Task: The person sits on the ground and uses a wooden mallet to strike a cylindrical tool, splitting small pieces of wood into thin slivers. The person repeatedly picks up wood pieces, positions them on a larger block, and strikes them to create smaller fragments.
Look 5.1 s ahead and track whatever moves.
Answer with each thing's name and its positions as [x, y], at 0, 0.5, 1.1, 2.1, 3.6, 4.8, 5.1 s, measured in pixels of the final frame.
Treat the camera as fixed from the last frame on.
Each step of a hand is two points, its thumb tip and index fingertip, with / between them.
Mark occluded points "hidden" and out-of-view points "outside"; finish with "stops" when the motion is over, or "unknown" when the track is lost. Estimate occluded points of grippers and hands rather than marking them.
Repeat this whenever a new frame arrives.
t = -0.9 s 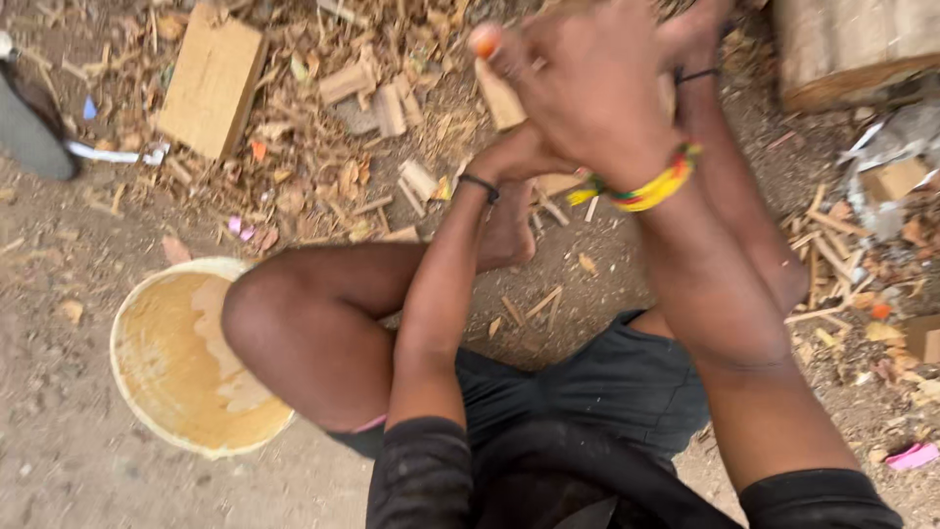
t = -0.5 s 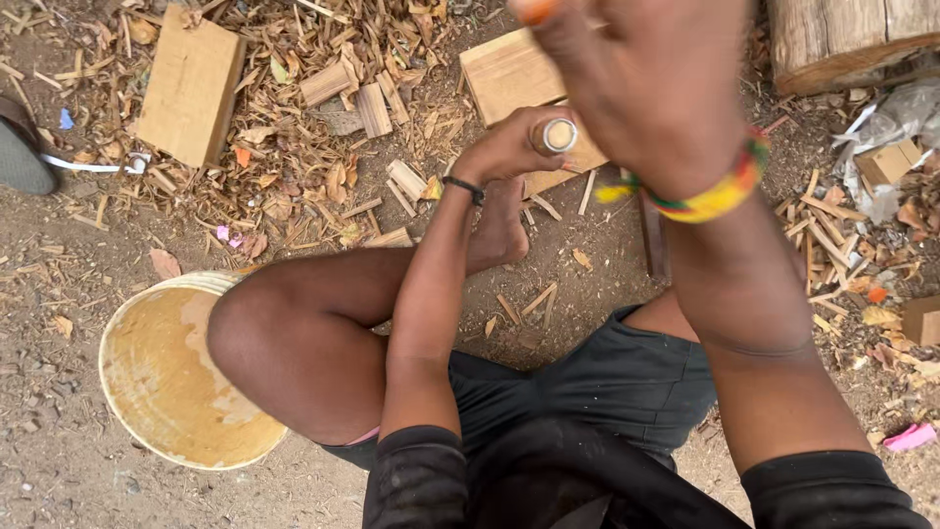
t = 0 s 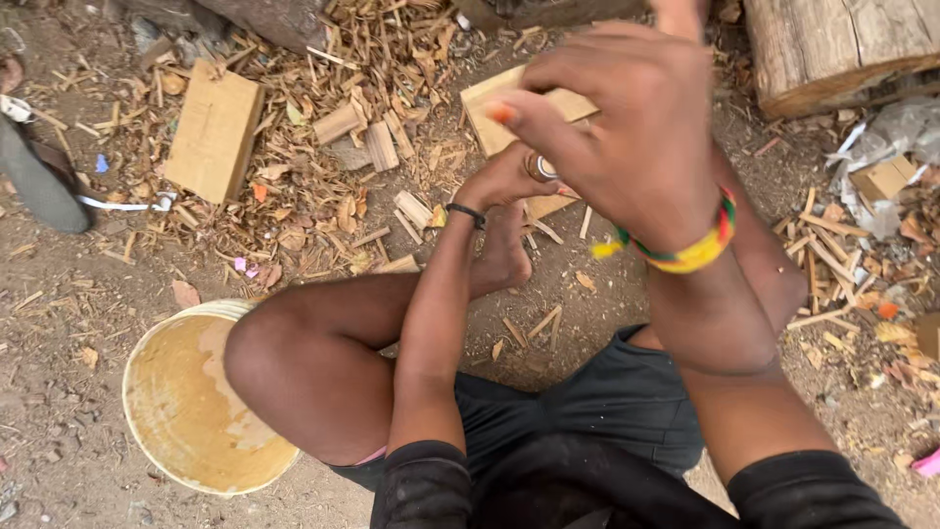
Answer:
chisel with round wooden handle: [542, 168] hidden hidden [432, 108] [458, 114] [454, 120] [450, 112]
bunch of thin wood slivers: hidden hidden hidden [549, 188] [543, 178] [518, 177] [551, 172]
left hand: [561, 195]/[564, 163] [546, 208]/[546, 169] [548, 208]/[544, 166] [467, 95]/[448, 82] [499, 112]/[484, 115] [492, 116]/[479, 119] [491, 111]/[477, 117]
right hand: [523, 120]/[549, 114] [485, 213]/[500, 176] [490, 165]/[502, 116] [563, 226]/[587, 217] [541, 205]/[551, 149] [520, 189]/[522, 175] [544, 184]/[549, 179]

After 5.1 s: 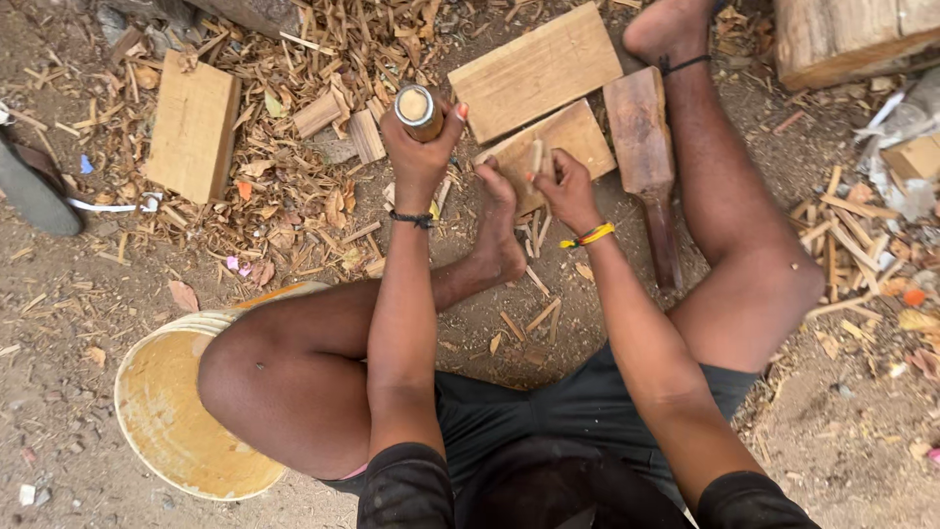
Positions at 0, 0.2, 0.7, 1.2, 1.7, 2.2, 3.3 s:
chisel with round wooden handle: [419, 113] [426, 111] [445, 116] [425, 106] [313, 131] [207, 154] [274, 145]
bunch of thin wood slivers: [539, 159] [622, 179] [900, 246] hidden hidden hidden hidden
small flat wood piece: [366, 137] [366, 137] [366, 137] [366, 137] [366, 137] [366, 137] [516, 129]
left hand: [463, 108]/[449, 115] [472, 106]/[456, 115] [484, 110]/[450, 91] [463, 106]/[437, 91] unknown
right hand: [531, 174]/[537, 169] [616, 197]/[621, 193] [868, 259]/[895, 267] [852, 238]/[856, 233] [503, 166]/[508, 161] [363, 117]/[376, 114] [512, 133]/[510, 115]

